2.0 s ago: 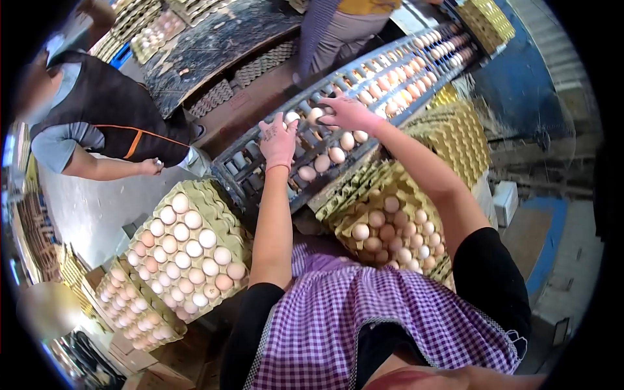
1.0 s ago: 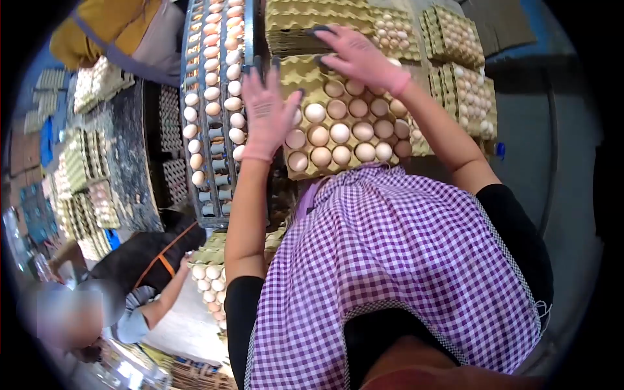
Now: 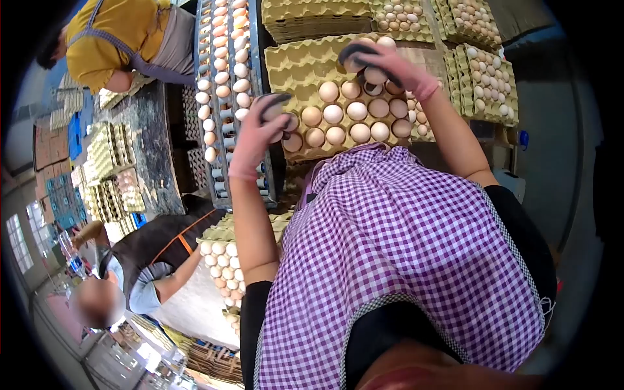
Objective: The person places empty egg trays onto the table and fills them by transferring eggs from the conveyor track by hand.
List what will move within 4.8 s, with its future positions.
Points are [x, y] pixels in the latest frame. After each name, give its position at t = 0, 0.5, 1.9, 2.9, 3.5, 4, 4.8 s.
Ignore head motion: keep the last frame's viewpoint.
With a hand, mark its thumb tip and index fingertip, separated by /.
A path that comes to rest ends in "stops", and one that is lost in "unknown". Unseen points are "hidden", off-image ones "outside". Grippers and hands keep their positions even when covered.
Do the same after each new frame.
handful of eggs: [365, 68] [328, 93] hidden hidden hidden hidden hidden
pale egg: [386, 44] [386, 44] [393, 40] [425, 49] hidden hidden hidden
handful of eggs: hidden hidden hidden hidden [375, 65] [355, 90] [334, 97]
handful of eggs: hidden hidden [383, 60] [383, 60] [383, 60] [417, 68] [414, 81]
left hand: [289, 116]/[286, 96] [302, 127]/[294, 113] [336, 75]/[326, 54] [343, 84]/[326, 62] [374, 67]/[365, 39] [360, 87]/[354, 76] [342, 109]/[346, 92]
right hand: [359, 51]/[347, 48] [336, 97]/[324, 79] [398, 40]/[401, 25] [420, 42]/[429, 43] [399, 31]/[393, 12] [420, 46]/[411, 36] [415, 83]/[407, 66]

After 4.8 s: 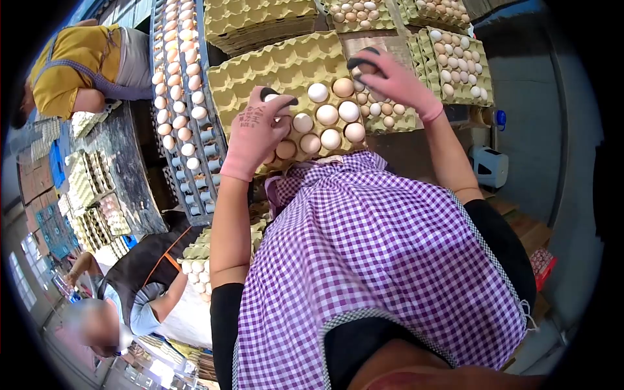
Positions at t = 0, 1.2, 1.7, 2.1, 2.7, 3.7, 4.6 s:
handful of eggs: [276, 107] [210, 173] hidden hidden hidden hidden hidden
handful of eggs: [363, 74] [217, 132] hidden hidden hidden hidden hidden
handful of eggs: hidden [247, 149] [247, 149] [250, 153] [244, 159] [320, 97] [188, 178]
handful of eggs: hidden hidden [249, 169] [266, 156] [303, 132] [355, 113] [172, 178]
left hand: [285, 118]/[288, 100] [210, 171]/[204, 176] [215, 175]/[200, 174] [251, 144]/[241, 125] [255, 172]/[244, 152] [330, 109]/[327, 96] [188, 184]/[180, 185]
right hand: [360, 78]/[351, 61] [206, 150]/[201, 134] [188, 123]/[173, 108] [278, 166]/[268, 153] [301, 152]/[297, 140] [363, 115]/[356, 99] [182, 165]/[176, 148]

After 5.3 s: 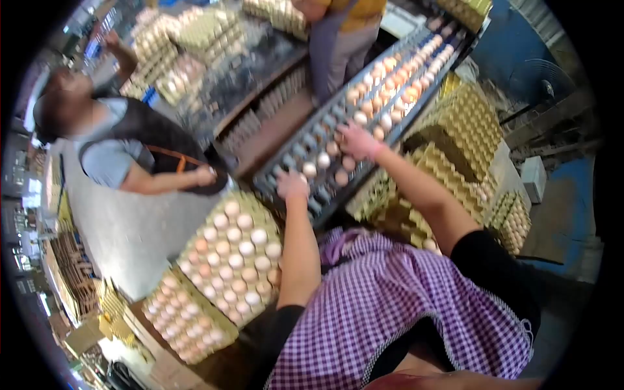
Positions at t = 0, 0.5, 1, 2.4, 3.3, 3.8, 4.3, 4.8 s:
handful of eggs: hidden [452, 258] [461, 263] [330, 165] hidden hidden hidden hidden
pale pinkish egg: [456, 226] [456, 226] [456, 226] hidden [458, 224] [461, 231] [504, 226] [477, 210]
white egg: hidden [442, 233] [442, 233] [442, 233] [442, 233] [441, 232] [489, 238] [465, 213]
left hand: [300, 178]/[289, 167] [337, 176]/[322, 158] [427, 247]/[435, 235] [321, 200]/[307, 191] [416, 211]/[418, 190] [417, 216]/[418, 197] [426, 223]/[428, 204] [434, 223]/[425, 204]
right hand: [343, 143]/[336, 127] [486, 210]/[488, 200] [449, 269]/[458, 258] [337, 181]/[327, 170] [449, 231]/[458, 215] [442, 242]/[451, 230] [500, 233]/[495, 224] [475, 208]/[470, 207]

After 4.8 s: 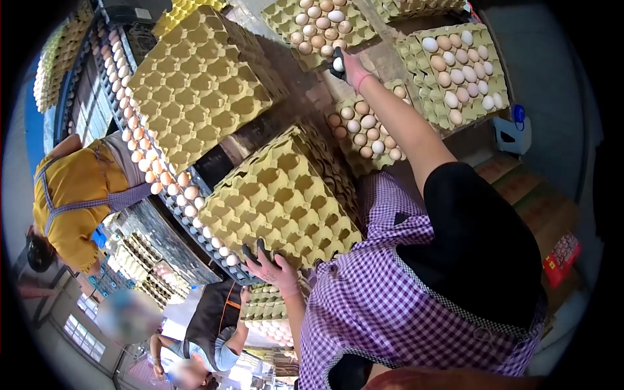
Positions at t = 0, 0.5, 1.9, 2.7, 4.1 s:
yellow-green pulp egg tray: [283, 205] [283, 205] [285, 302] [203, 283] [181, 184]
white egg: [338, 64] [464, 45] hidden hidden hidden
left hand: [277, 253]/[259, 243] [277, 254]/[255, 244] [312, 314]/[269, 287] [271, 243]/[248, 233] [250, 231]/[234, 220]
right hand: [337, 48]/[333, 53] [459, 42]/[470, 40] [316, 300]/[320, 276] [235, 285]/[202, 273] [238, 180]/[222, 158]

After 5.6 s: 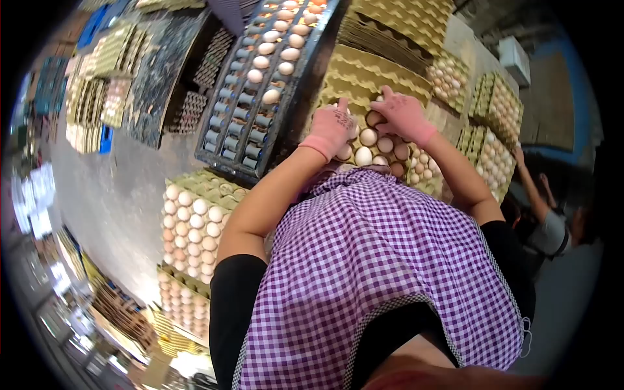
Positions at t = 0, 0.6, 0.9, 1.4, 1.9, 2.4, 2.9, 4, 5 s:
handful of eggs: [343, 122] [250, 150] [231, 140] hidden hidden hidden hidden hidden hidden
handful of eggs: [378, 117] [257, 114] [273, 69] hidden hidden hidden hidden hidden hidden
handful of eggs: hidden hidden hidden [422, 122] [412, 118] [403, 121] [402, 107] [267, 100] [226, 129]
handful of eggs: hidden hidden hidden [434, 137] [419, 134] [428, 157] [438, 163] [296, 98] [238, 100]
left hand: [347, 129]/[345, 121] [251, 156]/[234, 147] [245, 140]/[230, 135] [275, 77]/[245, 72] [404, 132]/[411, 119] [395, 135]/[399, 121] [399, 111]/[399, 98] [272, 106]/[262, 100] [222, 128]/[210, 133]
right hand: [380, 126]/[374, 108] [261, 121]/[251, 106] [274, 85]/[268, 74] [406, 163]/[411, 146] [414, 136]/[423, 120] [415, 156]/[420, 142] [436, 156]/[436, 139] [305, 107]/[299, 83] [237, 108]/[233, 100]

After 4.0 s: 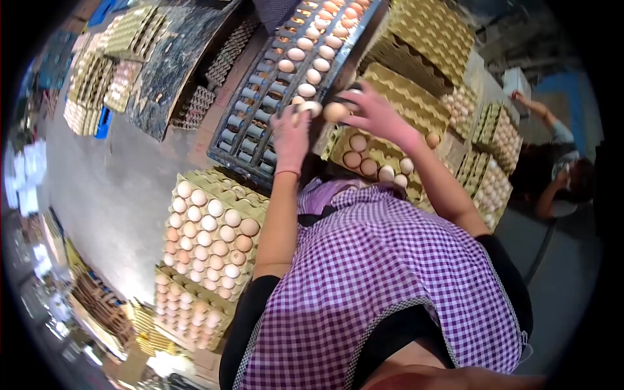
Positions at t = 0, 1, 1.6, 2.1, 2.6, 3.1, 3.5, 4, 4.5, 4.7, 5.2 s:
handful of eggs: [306, 107] [251, 129] hidden hidden hidden hidden hidden hidden hidden hidden hidden
handful of eggs: [338, 110] [266, 102] hidden hidden hidden hidden hidden hidden hidden hidden hidden
handful of white and brown eggs: hidden hidden [428, 137] [417, 164] [440, 176] [414, 175] [422, 163] [305, 128] [285, 112] [270, 124] hidden
handful of brown eggs: [355, 151] [355, 151] [355, 151] [354, 150] [336, 145] [342, 147] [362, 148] [283, 142] [269, 161] [257, 149] hidden
left hand: [309, 114]/[297, 106] [244, 128]/[231, 131] [360, 151]/[366, 131] [362, 145]/[370, 132] [352, 142]/[352, 134] [354, 149]/[354, 134] [373, 165]/[371, 163] [290, 146]/[271, 140] [266, 161]/[247, 154] [258, 146]/[244, 140] [331, 141]/[322, 124]
right hand: [346, 121]/[342, 97] [263, 110]/[259, 101] [430, 145]/[434, 130] [418, 168]/[421, 157] [445, 176]/[436, 162] [405, 192]/[409, 175] [421, 175]/[426, 158] [311, 136]/[304, 116] [294, 120]/[285, 104] [275, 133]/[265, 119] [366, 123]/[364, 100]

